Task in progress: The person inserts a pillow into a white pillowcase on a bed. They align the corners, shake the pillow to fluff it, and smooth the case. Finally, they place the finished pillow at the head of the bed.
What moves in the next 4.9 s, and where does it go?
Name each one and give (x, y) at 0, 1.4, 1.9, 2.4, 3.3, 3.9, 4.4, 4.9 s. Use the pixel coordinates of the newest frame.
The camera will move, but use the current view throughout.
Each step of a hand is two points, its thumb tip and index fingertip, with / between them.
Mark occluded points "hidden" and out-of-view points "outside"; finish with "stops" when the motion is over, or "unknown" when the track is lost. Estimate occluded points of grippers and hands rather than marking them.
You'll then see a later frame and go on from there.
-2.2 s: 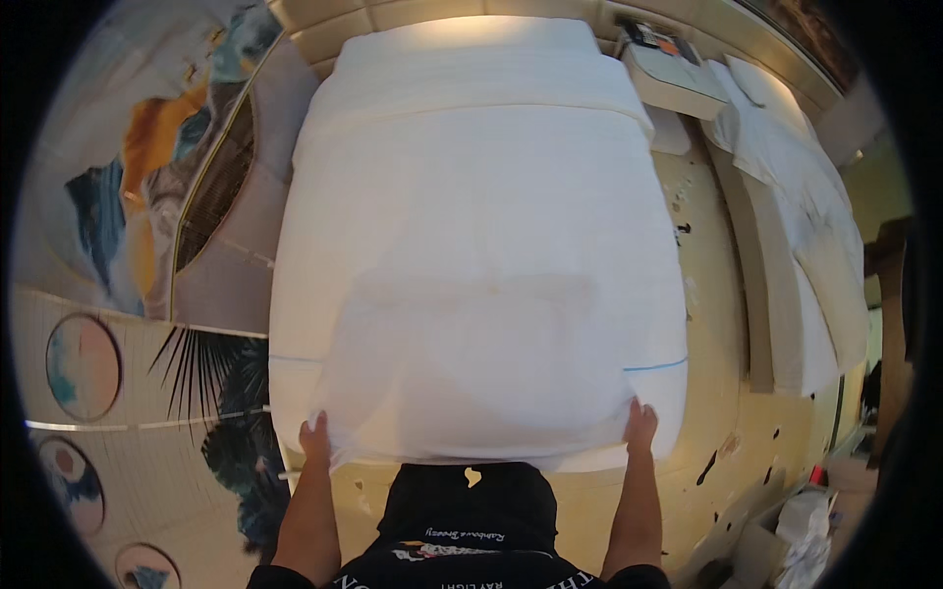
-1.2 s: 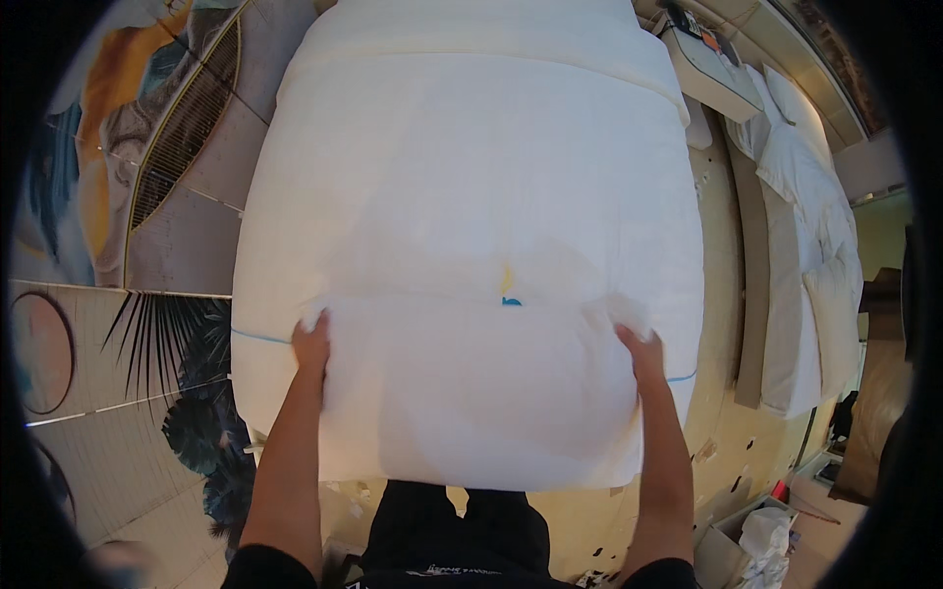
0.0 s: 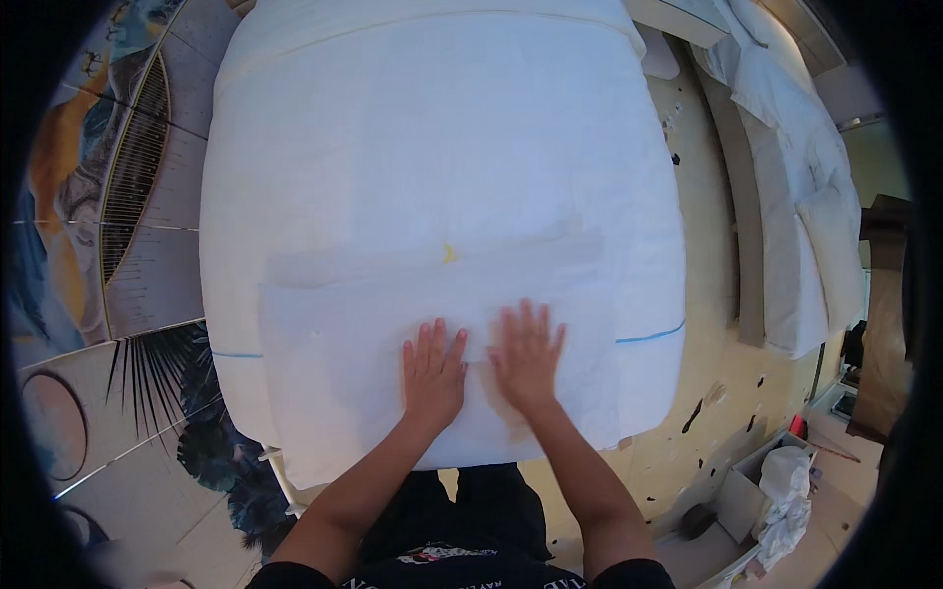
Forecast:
white pillow in pillowcase: (439, 361) (422, 367) (435, 363) (438, 370) (440, 365) (422, 351) (394, 357) (374, 369)
left hand: (462, 367)/(459, 333) (339, 365)/(312, 339) (404, 401)/(385, 370) (438, 442)/(429, 414) (352, 431)/(315, 431) (323, 427)/(301, 434) (327, 424)/(338, 439) (334, 430)/(338, 443)
right hand: (498, 349)/(513, 312) (495, 327)/(515, 293) (502, 386)/(517, 353) (481, 422)/(493, 397) (590, 405)/(615, 387) (496, 389)/(511, 358) (337, 372)/(316, 339) (292, 317)/(304, 276)

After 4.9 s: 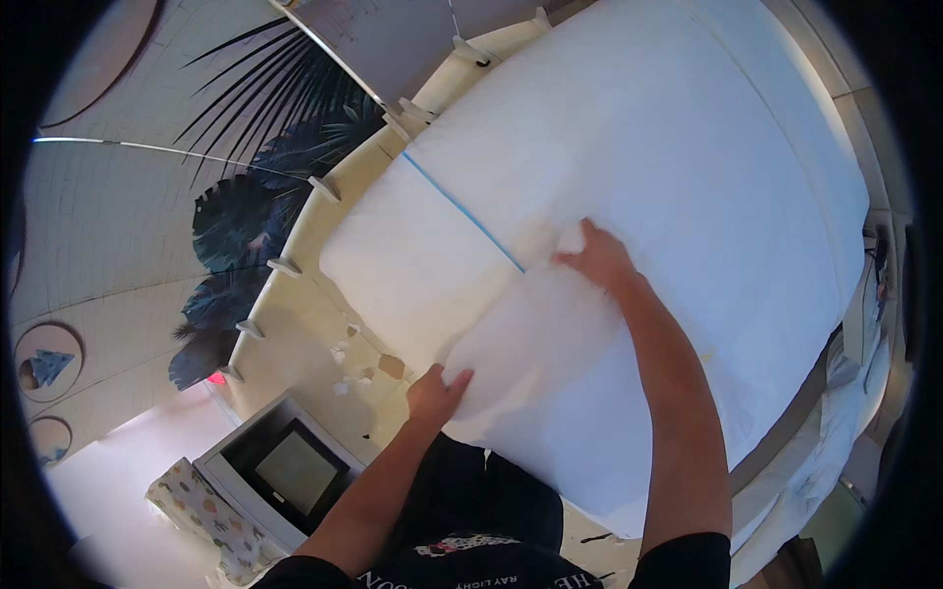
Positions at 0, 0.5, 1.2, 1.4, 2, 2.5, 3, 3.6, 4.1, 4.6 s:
white pillow in pillowcase: (589, 375) (618, 374) (623, 404) (621, 407) (618, 399) (612, 398) (622, 426) (484, 465) (303, 411) (292, 297)
left hand: (467, 371)/(443, 376) (527, 388)/(531, 350) (623, 380)/(642, 343) (621, 360)/(630, 319) (586, 410)/(611, 377) (512, 299)/(456, 255) (523, 402)/(506, 370) (349, 488)/(343, 469) (231, 437)/(241, 428) (187, 299)/(198, 286)
right hand: (558, 248)/(591, 225) (568, 330)/(597, 294) (656, 393)/(682, 377) (696, 445)/(713, 441) (632, 479)/(657, 481) (648, 471)/(672, 476) (674, 469)/(684, 458) (623, 486)/(643, 462) (462, 468)/(493, 438) (417, 401)/(453, 381)

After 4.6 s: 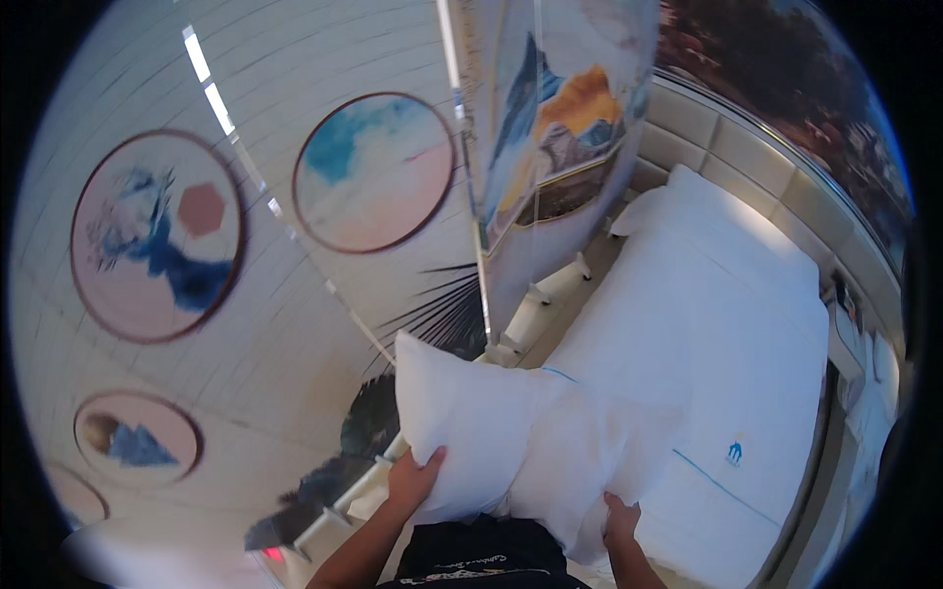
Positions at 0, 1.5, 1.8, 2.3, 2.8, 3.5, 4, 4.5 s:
white pillow in pillowcase: (530, 449) (616, 345) (650, 326) (687, 272) (695, 231) (712, 188) (757, 178) (745, 200)
left hand: (440, 452)/(429, 448) (611, 294)/(598, 294) (634, 275)/(621, 276) (656, 234)/(647, 243) (679, 205)/(670, 214) (684, 165)/(677, 173) (715, 153)/(711, 162) (708, 201)/(700, 205)
right hand: (608, 499)/(619, 486) (601, 457)/(591, 455) (622, 432)/(613, 433) (659, 346)/(660, 361) (692, 287)/(690, 301) (746, 244)/(751, 252) (806, 199)/(818, 190) (717, 215)/(710, 229)

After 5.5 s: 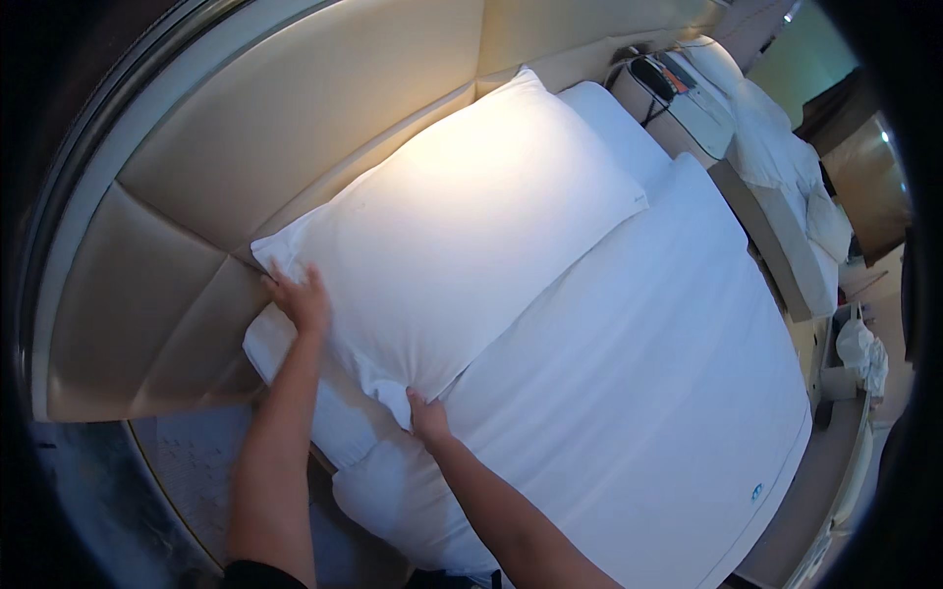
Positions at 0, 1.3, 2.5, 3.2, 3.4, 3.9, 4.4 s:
white pillow in pillowcase: (449, 236) (516, 266) hidden hidden hidden hidden hidden
left hand: (317, 274)/(281, 263) (507, 560)/(521, 532) (569, 584)/(598, 565) (595, 588)/(619, 575) (593, 587)/(618, 573) outside outside
right hand: (409, 389)/(414, 404) (564, 564)/(581, 545) outside outside outside outside outside

